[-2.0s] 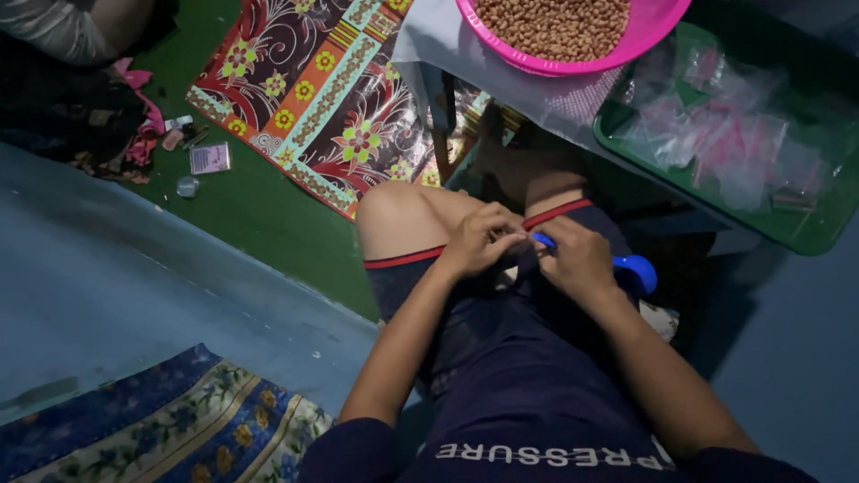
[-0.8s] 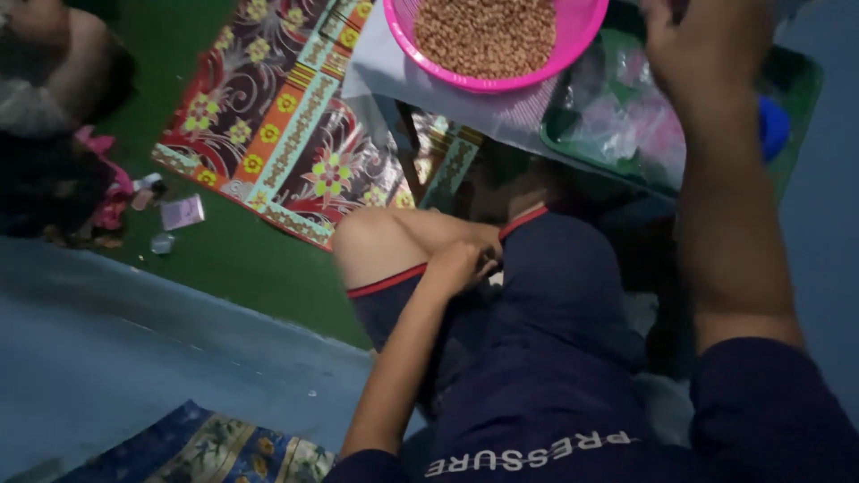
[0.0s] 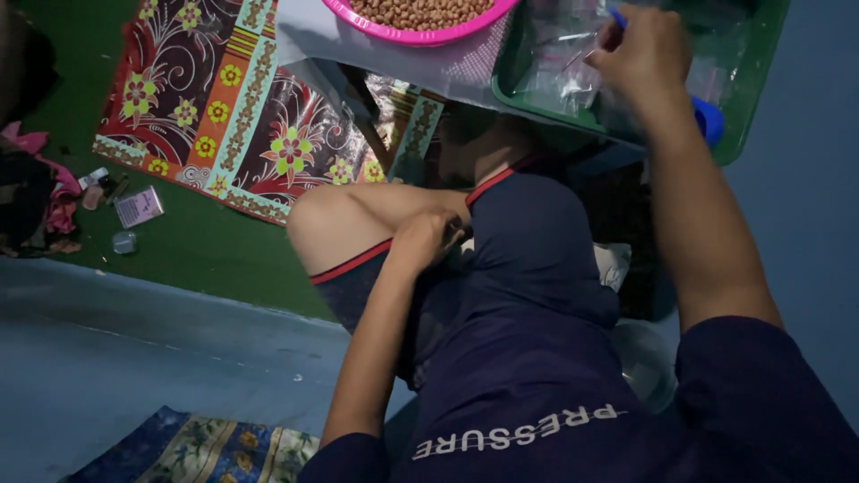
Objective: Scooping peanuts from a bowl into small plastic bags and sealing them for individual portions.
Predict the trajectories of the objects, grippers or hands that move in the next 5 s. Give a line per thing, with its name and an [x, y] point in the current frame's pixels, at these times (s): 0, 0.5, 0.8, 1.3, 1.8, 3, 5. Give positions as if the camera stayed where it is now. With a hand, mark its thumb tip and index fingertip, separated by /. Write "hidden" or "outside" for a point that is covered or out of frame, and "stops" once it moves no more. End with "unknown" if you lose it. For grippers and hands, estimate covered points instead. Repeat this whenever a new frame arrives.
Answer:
blue plastic ladle: [674, 83] [661, 17] [668, 10] [572, 203] [565, 213] [546, 217] hidden
small clear zip bag: [577, 74] [588, 63] [587, 66] [473, 208] [458, 198] [460, 217] [450, 177]
left hand: [457, 233]/[453, 224] [456, 235]/[455, 227] [457, 233]/[454, 227] [464, 215]/[461, 189] [441, 194]/[436, 185] [456, 206]/[453, 198] [448, 189]/[447, 183]
right hand: [601, 54]/[608, 45] [612, 40]/[624, 40] [613, 36]/[636, 25] [488, 214]/[492, 207] [491, 199]/[497, 192] [475, 208]/[474, 199] unknown

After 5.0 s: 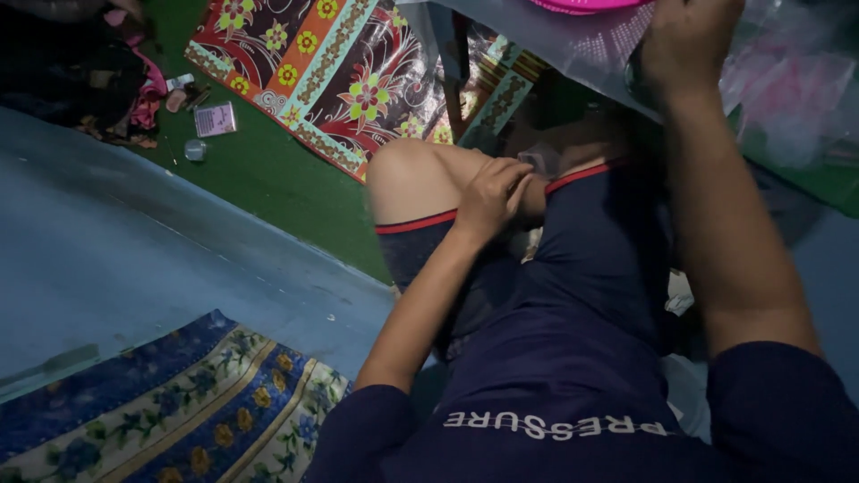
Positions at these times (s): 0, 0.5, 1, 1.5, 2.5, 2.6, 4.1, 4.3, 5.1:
blue plastic ladle: hidden [802, 30] [601, 166] [561, 190] [626, 236] [625, 236] hidden hidden [812, 132]
small clear zip bag: [537, 164] [535, 158] [528, 165] [513, 169] [534, 212] [534, 208] hidden hidden hidden
left hand: [532, 175]/[532, 169] [525, 171]/[525, 164] [516, 173]/[504, 156] [501, 177]/[499, 152] [542, 209]/[543, 202] [533, 211]/[539, 191] [524, 223]/[527, 212] [535, 229]/[535, 215] [526, 226]/[529, 213]

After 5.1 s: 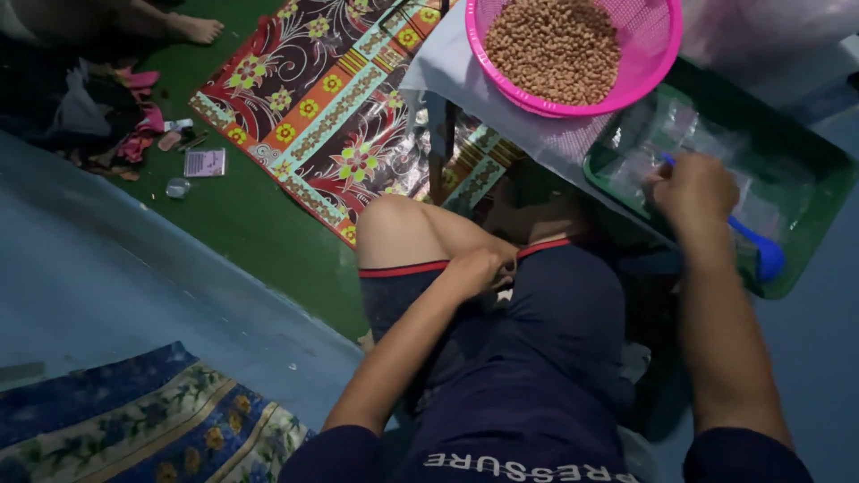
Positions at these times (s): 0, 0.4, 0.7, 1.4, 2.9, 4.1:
blue plastic ladle: [735, 224] [747, 211] [670, 270] [588, 281] [596, 295] [595, 293]
small clear zip bag: [644, 181] [667, 190] [563, 239] [526, 256] [518, 256] [522, 264]
left hand: [504, 281]/[507, 269] [503, 277]/[501, 270] [525, 270]/[525, 237] [520, 270]/[524, 256] stops
right hand: [660, 186]/[669, 182] [681, 173]/[697, 162] [591, 252]/[594, 241] [531, 265]/[534, 254] [522, 268]/[526, 251] [530, 271]/[535, 258]

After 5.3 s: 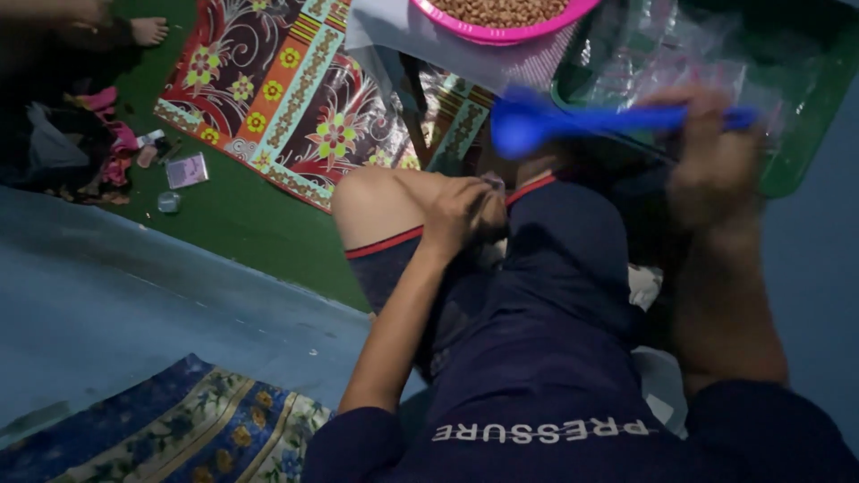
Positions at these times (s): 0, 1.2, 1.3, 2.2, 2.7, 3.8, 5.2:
blue plastic ladle: [611, 121] hidden hidden [691, 62] [546, 189] [627, 218] [597, 221]
small clear zip bag: [490, 190] [487, 191] [487, 192] [484, 188] [481, 193] [479, 194] [511, 213]
left hand: [486, 203]/[488, 189] [484, 199]/[485, 187] [484, 199]/[486, 187] [482, 196]/[470, 179] [480, 197]/[469, 182] [493, 199]/[482, 196] [507, 220]/[504, 213]

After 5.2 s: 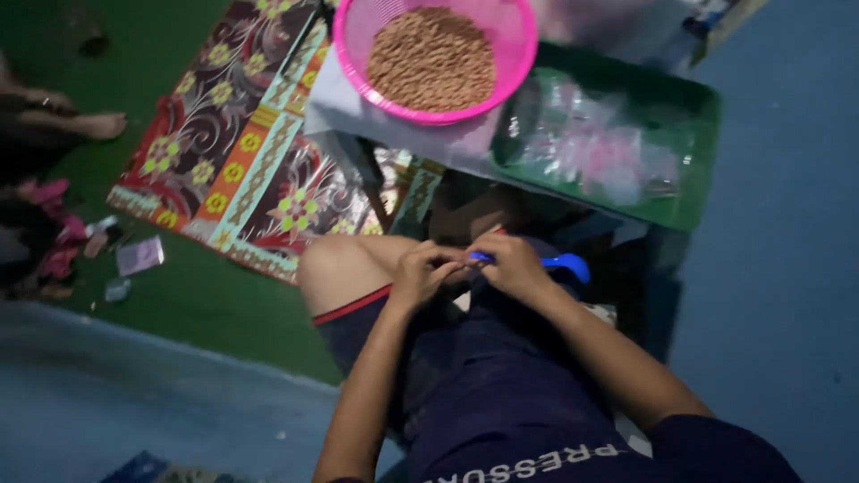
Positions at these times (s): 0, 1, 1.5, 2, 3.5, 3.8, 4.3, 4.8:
blue plastic ladle: [540, 262] [724, 37] [574, 77] [633, 129] [543, 253] [547, 248] [543, 238] [533, 254]
left hand: [461, 268]/[457, 262] [458, 286]/[456, 274] [464, 289]/[463, 276] [454, 282]/[454, 269] [460, 261]/[455, 252] [469, 269]/[463, 253] [460, 254]/[457, 248] [455, 253]/[451, 247]
right hand: [472, 267]/[471, 258] [716, 68]/[718, 82] [488, 85]/[505, 69] [559, 97]/[565, 90] [469, 251]/[468, 245] [478, 246]/[477, 238] [475, 247]/[472, 236] [462, 254]/[460, 244]

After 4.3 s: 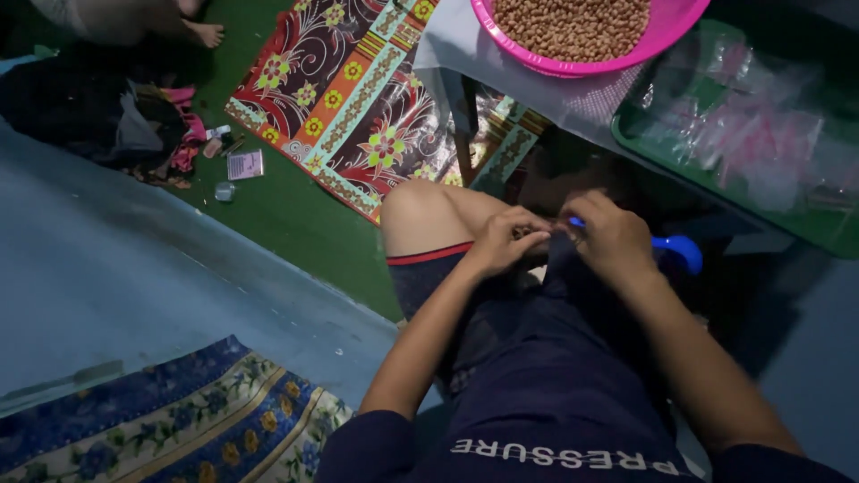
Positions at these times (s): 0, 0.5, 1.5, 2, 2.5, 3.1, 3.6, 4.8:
blue plastic ladle: [650, 241] [632, 257] [640, 258] [694, 113] [630, 67] [635, 60] [656, 64] [567, 230]
small clear zip bag: [556, 239] [545, 239] [553, 233] [534, 208] [532, 212] [534, 214] [532, 214] [518, 213]
left hand: [549, 237]/[547, 231] [542, 234]/[539, 227] [540, 252]/[551, 232] [527, 225]/[530, 211] [523, 221]/[526, 207] [528, 221]/[528, 209] [526, 220]/[527, 210] [524, 214]/[510, 200]
right hand: [567, 233]/[567, 222] [550, 238]/[551, 227] [563, 235]/[573, 239] [824, 118]/[746, 103] [621, 61]/[619, 54] [648, 52]/[648, 69] [682, 54]/[669, 65] [592, 282]/[586, 262]

